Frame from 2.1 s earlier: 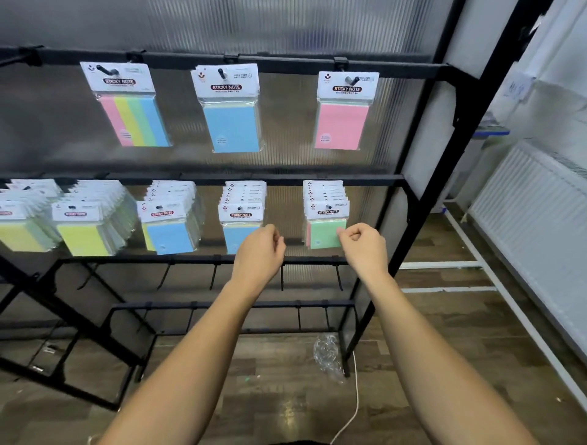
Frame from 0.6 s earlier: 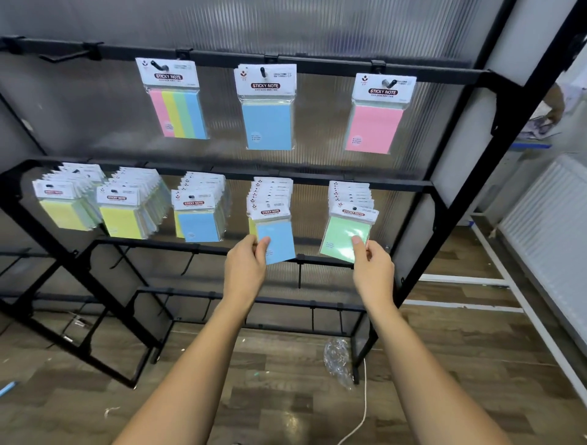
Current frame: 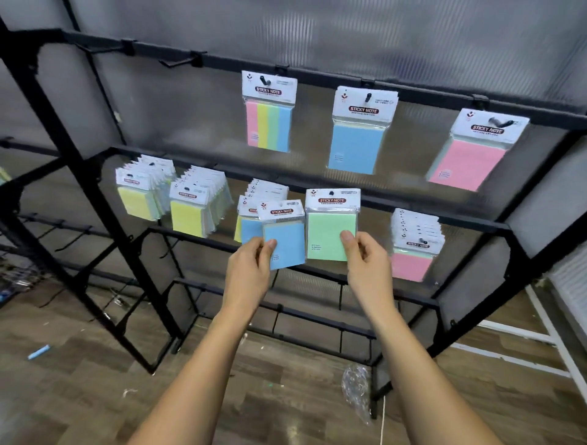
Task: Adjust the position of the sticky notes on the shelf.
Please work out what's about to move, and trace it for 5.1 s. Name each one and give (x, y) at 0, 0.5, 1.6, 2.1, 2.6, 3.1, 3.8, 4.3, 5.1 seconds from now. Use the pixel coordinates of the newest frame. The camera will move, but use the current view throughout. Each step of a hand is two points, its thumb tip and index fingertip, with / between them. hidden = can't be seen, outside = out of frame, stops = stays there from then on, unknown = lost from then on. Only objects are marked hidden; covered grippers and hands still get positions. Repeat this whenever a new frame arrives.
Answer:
green sticky note pack: (332, 225) (227, 160) (170, 99) (178, 104) (166, 102) (188, 94) stops
blue sticky note pack: (283, 235) (194, 174) (155, 155) (152, 148) (155, 152) (149, 146) (143, 168) (190, 180) (345, 135)
left hand: (269, 241)/(261, 263) (190, 182)/(182, 201) (152, 164)/(145, 176) (146, 154)/(148, 168) (152, 158)/(152, 170) (148, 154)/(148, 165) (139, 174)/(135, 186) (189, 187)/(182, 199) (283, 196)/(278, 208)
right hand: (344, 233)/(355, 259) (239, 168)/(243, 192) (178, 107)/(186, 131) (181, 109)/(191, 138) (174, 110)/(172, 134) (192, 100)/(192, 124) (161, 177)/(169, 185) (214, 196)/(205, 212) (360, 149)/(350, 167)

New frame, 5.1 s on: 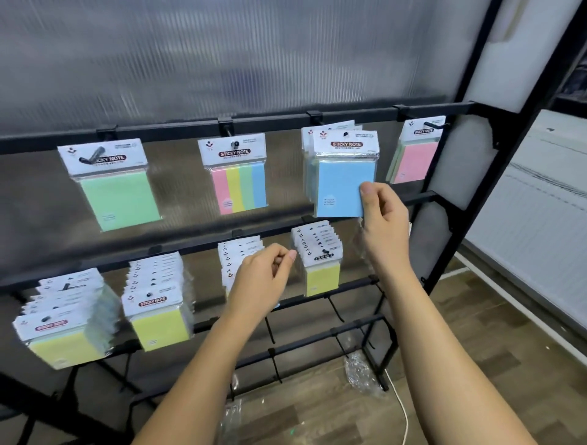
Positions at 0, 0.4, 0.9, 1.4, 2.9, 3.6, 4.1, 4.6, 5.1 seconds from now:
blue sticky note pack: (345, 174) (343, 174) (333, 167) stops
yellow sticky note pack: (322, 273) (322, 273) (322, 273) (322, 273) (342, 283) (289, 295) (152, 300) (71, 310) (129, 287)
pink sticky note pack: (395, 247) (395, 247) (395, 247) (395, 247) (396, 258) (332, 265) (204, 262) (118, 265) (182, 248)
left hand: (292, 252)/(290, 266) (300, 254)/(299, 267) (305, 261)/(303, 271) (314, 276)/(306, 278) (334, 283)/(331, 308) (277, 303)/(273, 332) (138, 311)/(128, 344) (63, 316)/(35, 353) (118, 294)/(97, 326)
right hand: (364, 183)/(356, 201) (363, 181)/(355, 198) (346, 187)/(338, 211) (364, 260)/(366, 274) (409, 262)/(416, 282) (352, 270)/(351, 288) (222, 268)/(226, 290) (135, 274)/(132, 294) (202, 257)/(191, 281)

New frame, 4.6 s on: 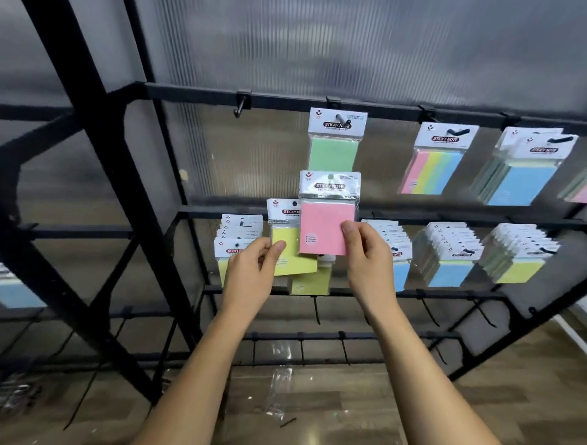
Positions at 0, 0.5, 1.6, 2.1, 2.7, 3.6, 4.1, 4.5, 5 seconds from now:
yellow sticky note pack: (291, 239) (344, 233) (582, 239) outside (583, 224) (553, 232) (443, 225) (350, 205) (241, 155)
pink sticky note pack: (328, 214) (391, 211) outside outside outside outside outside hidden hidden
left hand: (281, 243)/(265, 265) (330, 237)/(316, 257) (557, 243)/(540, 263) outside (566, 229)/(553, 245) (535, 239)/(533, 256) (429, 232)/(422, 249) (315, 225)/(322, 239) (227, 220)/(233, 238)
right hand: (347, 224)/(337, 240) (412, 223)/(400, 241) outside outside outside (570, 237)/(545, 249) (452, 231)/(465, 251) (363, 213)/(367, 233) (259, 162)/(264, 188)

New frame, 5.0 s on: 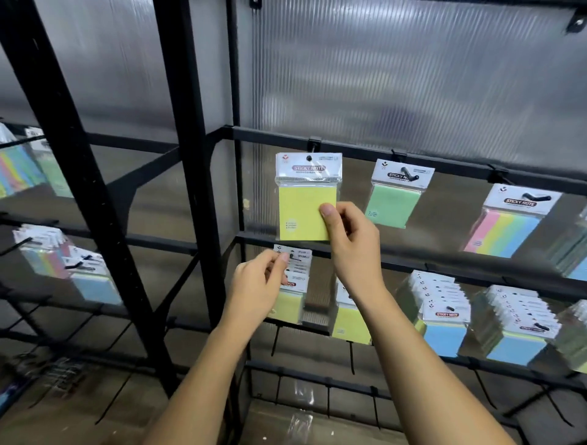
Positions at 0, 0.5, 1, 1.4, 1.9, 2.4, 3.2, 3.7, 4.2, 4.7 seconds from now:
yellow sticky note pack: (308, 197) (306, 197) (303, 186) stops
yellow sticky note pack: (352, 318) (352, 318) (352, 318) (352, 318) (357, 313) (353, 314) (353, 320) (370, 322) (364, 281) (311, 220)
pale yellow sticky note pack: (288, 299) (288, 299) (288, 299) (288, 299) (283, 296) (289, 297) (297, 308) (310, 325) (301, 275) (276, 256)
left hand: (284, 254)/(286, 272) (280, 256)/(283, 271) (284, 267)/(275, 278) (286, 304)/(275, 312) (286, 309)/(258, 307) (289, 310)/(268, 311) (291, 319)/(285, 339) (299, 337)/(292, 360) (286, 289)/(285, 302) (258, 268)/(259, 281)
right hand: (324, 206)/(325, 229) (320, 204)/(322, 228) (314, 226)/(320, 246) (317, 314)/(328, 329) (354, 321)/(383, 332) (355, 325)/(371, 341) (358, 333)/(365, 344) (390, 329)/(386, 347) (388, 296)/(376, 303) (339, 237)/(326, 246)

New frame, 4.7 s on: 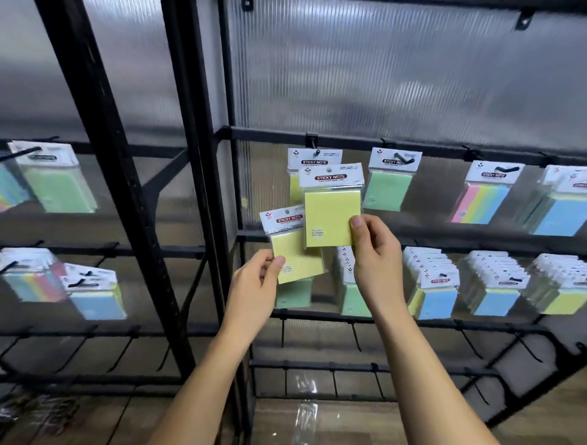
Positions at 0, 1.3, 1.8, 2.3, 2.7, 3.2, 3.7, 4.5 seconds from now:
yellow sticky note pack: (332, 206) (308, 178) (308, 178) hidden hidden hidden hidden hidden
pale yellow sticky note pack: (293, 245) (282, 251) (316, 221) (316, 187) (318, 185) (314, 185) (314, 184) (310, 170)
left hand: (280, 258)/(282, 269) (267, 266)/(271, 269) (289, 252)/(292, 255) (285, 253)/(288, 259) (285, 254)/(287, 258) (287, 243)/(286, 249) (296, 173)/(287, 188) (291, 177)/(285, 189)
right hand: (357, 219)/(345, 228) (317, 233)/(306, 256) (338, 231)/(330, 240) (337, 197)/(328, 207) (337, 196)/(330, 204) (330, 198)/(326, 210) (331, 172)/(341, 186) (325, 174)/(332, 189)

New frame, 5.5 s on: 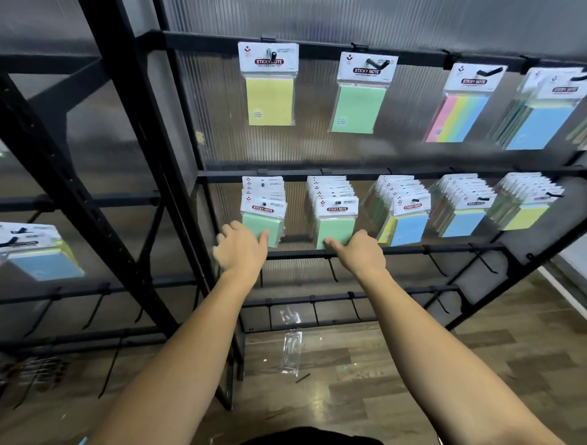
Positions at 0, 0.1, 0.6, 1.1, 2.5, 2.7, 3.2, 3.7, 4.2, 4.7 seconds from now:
green sticky note pack: (336, 224) (335, 224) (333, 228) (338, 220) (385, 104) (379, 101) (366, 98) (390, 79) (390, 79) hidden
green sticky note pack: (263, 222) (263, 223) (271, 226) (275, 225) (330, 152) (327, 152) (339, 154) (379, 149) (415, 125) (404, 101)
left hand: (264, 231)/(234, 231) (264, 230)/(234, 231) (270, 238)/(259, 243) (269, 234)/(259, 254) (307, 172)/(307, 188) (303, 173)/(304, 189) (313, 173)/(314, 191) (347, 169)/(345, 184) (357, 162)/(350, 176) (350, 174)/(345, 186)
right hand: (327, 237)/(355, 242) (328, 237)/(352, 244) (334, 241)/(346, 254) (355, 228)/(357, 253) (397, 123)/(390, 146) (394, 118)/(380, 140) (378, 122)/(370, 147) (384, 160)/(376, 174) (413, 139)/(414, 166) (402, 113)/(397, 141)

